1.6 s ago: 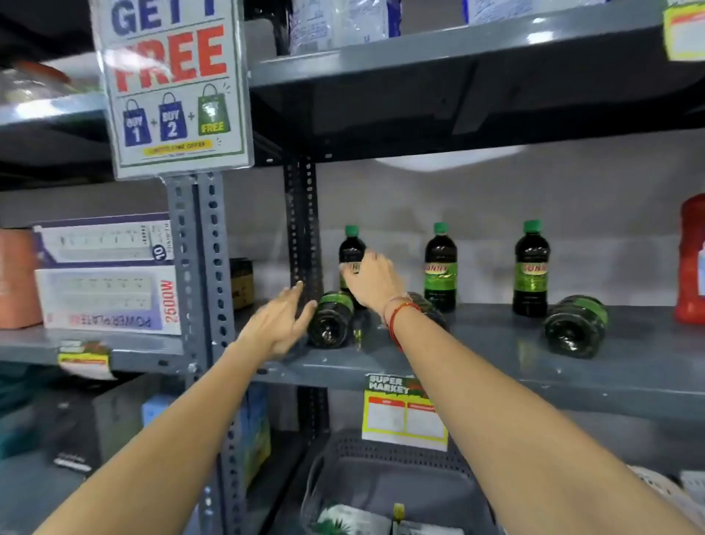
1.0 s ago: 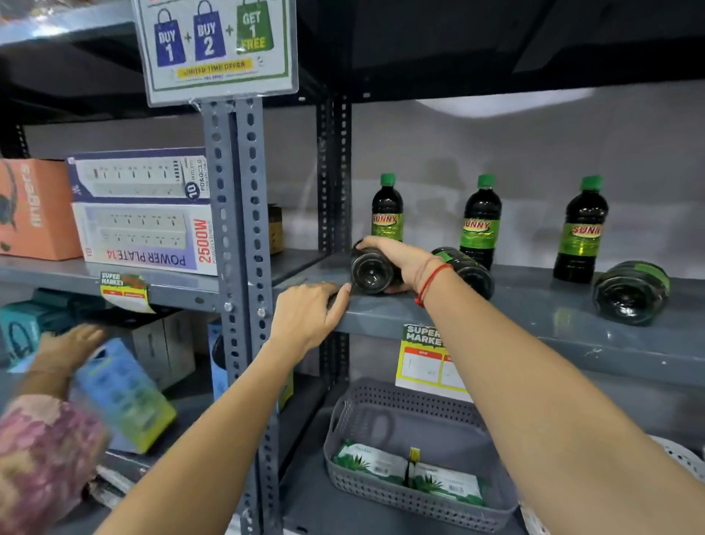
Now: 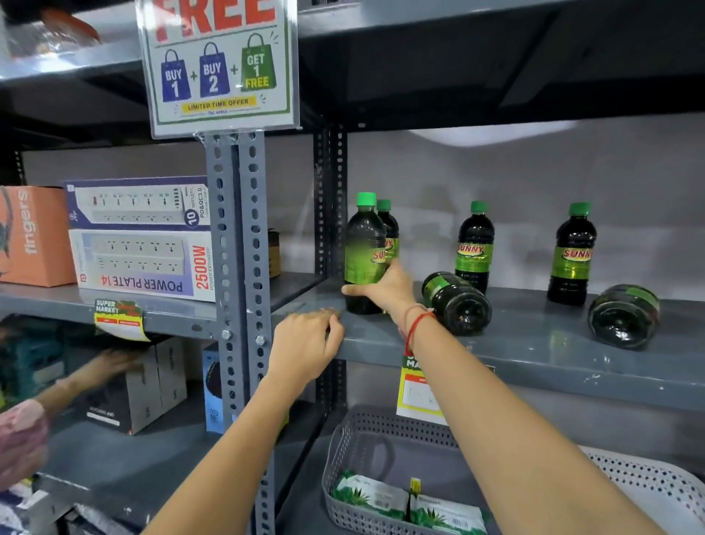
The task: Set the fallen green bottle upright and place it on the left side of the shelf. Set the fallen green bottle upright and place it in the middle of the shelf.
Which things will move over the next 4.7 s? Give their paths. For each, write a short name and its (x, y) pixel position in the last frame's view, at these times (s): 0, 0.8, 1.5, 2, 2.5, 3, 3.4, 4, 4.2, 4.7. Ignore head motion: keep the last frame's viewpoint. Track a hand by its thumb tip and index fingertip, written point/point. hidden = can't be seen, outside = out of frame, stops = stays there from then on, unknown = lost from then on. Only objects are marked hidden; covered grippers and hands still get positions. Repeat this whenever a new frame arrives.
dark green Sunny bottle: (365, 257) (360, 256) (359, 256) (359, 256) (346, 262) stops
dark green Sunny bottle: (456, 302) (456, 302) (456, 302) (456, 302) (456, 302) (456, 302) (456, 302) (470, 274) (467, 259) (461, 260)
left hand: (331, 315)/(330, 323) (334, 313)/(336, 315) (332, 315)/(330, 329) (332, 314)/(330, 327) (339, 327)/(320, 333) (338, 326)/(321, 322) (407, 316)/(403, 293) (428, 327)/(416, 324) stops
right hand: (338, 288)/(372, 268) (340, 289)/(363, 273) (336, 294)/(359, 277) (335, 295)/(357, 280) (322, 307)/(353, 286) (321, 307)/(357, 286) (404, 251)/(434, 248) (446, 264)/(459, 264) (442, 264)/(469, 249) (439, 292)/(467, 271)

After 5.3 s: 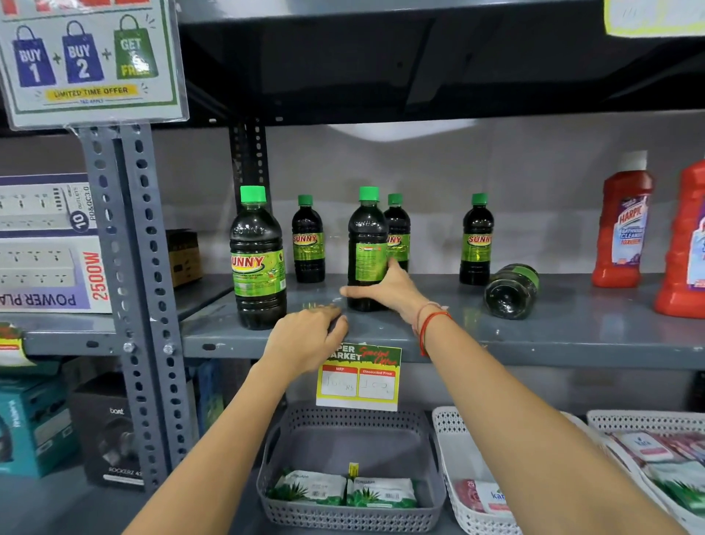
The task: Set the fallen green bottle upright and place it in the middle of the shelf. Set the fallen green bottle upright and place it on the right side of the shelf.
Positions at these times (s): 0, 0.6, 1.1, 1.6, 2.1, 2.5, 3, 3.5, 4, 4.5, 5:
dark green Sunny bottle: (512, 290) (512, 290) (512, 290) (512, 290) (512, 290) (507, 293) (500, 286) (484, 254) stops
left hand: (343, 314)/(336, 316) (340, 313)/(337, 318) (338, 312)/(336, 316) (335, 312)/(329, 327) (350, 300)/(344, 327) (481, 304)/(465, 298) (477, 315)/(456, 329) (476, 316)/(455, 330) (506, 355)/(457, 315) stops
right hand: (338, 289)/(366, 267) (348, 292)/(361, 275) (350, 292)/(367, 272) (338, 302)/(359, 278) (401, 258)/(421, 253) (488, 264)/(515, 279) (481, 263)/(490, 271) (460, 274)/(492, 243) (456, 283)/(482, 264) (455, 288)/(469, 272) (460, 289)/(469, 273)

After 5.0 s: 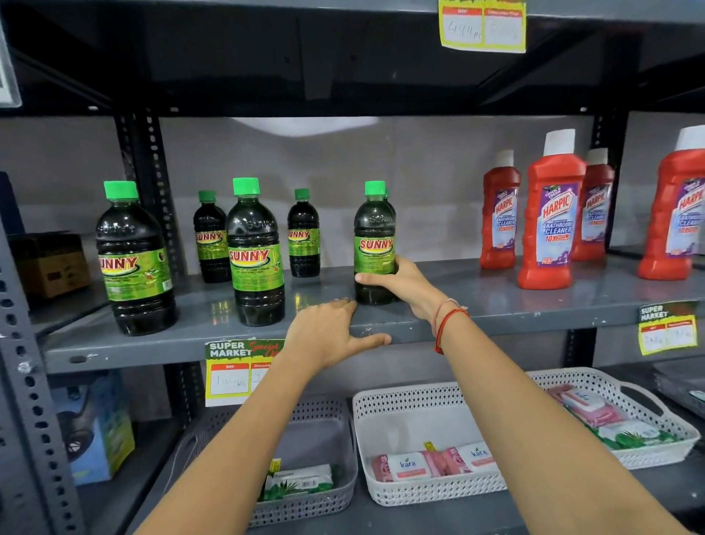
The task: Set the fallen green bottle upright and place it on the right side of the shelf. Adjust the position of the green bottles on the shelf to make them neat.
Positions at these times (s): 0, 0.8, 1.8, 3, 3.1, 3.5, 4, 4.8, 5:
dark green Sunny bottle: (254, 256) (254, 256) (254, 256) (274, 255) (287, 253) (308, 254) (305, 254) stops
dark green Sunny bottle: (374, 245) (395, 249) (432, 250) stops
left hand: (389, 336)/(351, 307) (392, 312)/(386, 289) (423, 310)/(411, 292) (273, 315)/(267, 275) (284, 316)/(277, 274) (301, 318)/(290, 273) (297, 319)/(286, 275) (135, 312)/(98, 270) (145, 326)/(135, 280)
right hand: (352, 278)/(365, 263) (380, 290)/(386, 271) (432, 306)/(426, 284) (261, 288)/(277, 267) (277, 287)/(292, 269) (299, 288)/(310, 272) (294, 289)/(308, 270) (144, 300)/(184, 270) (110, 299)/(160, 270)

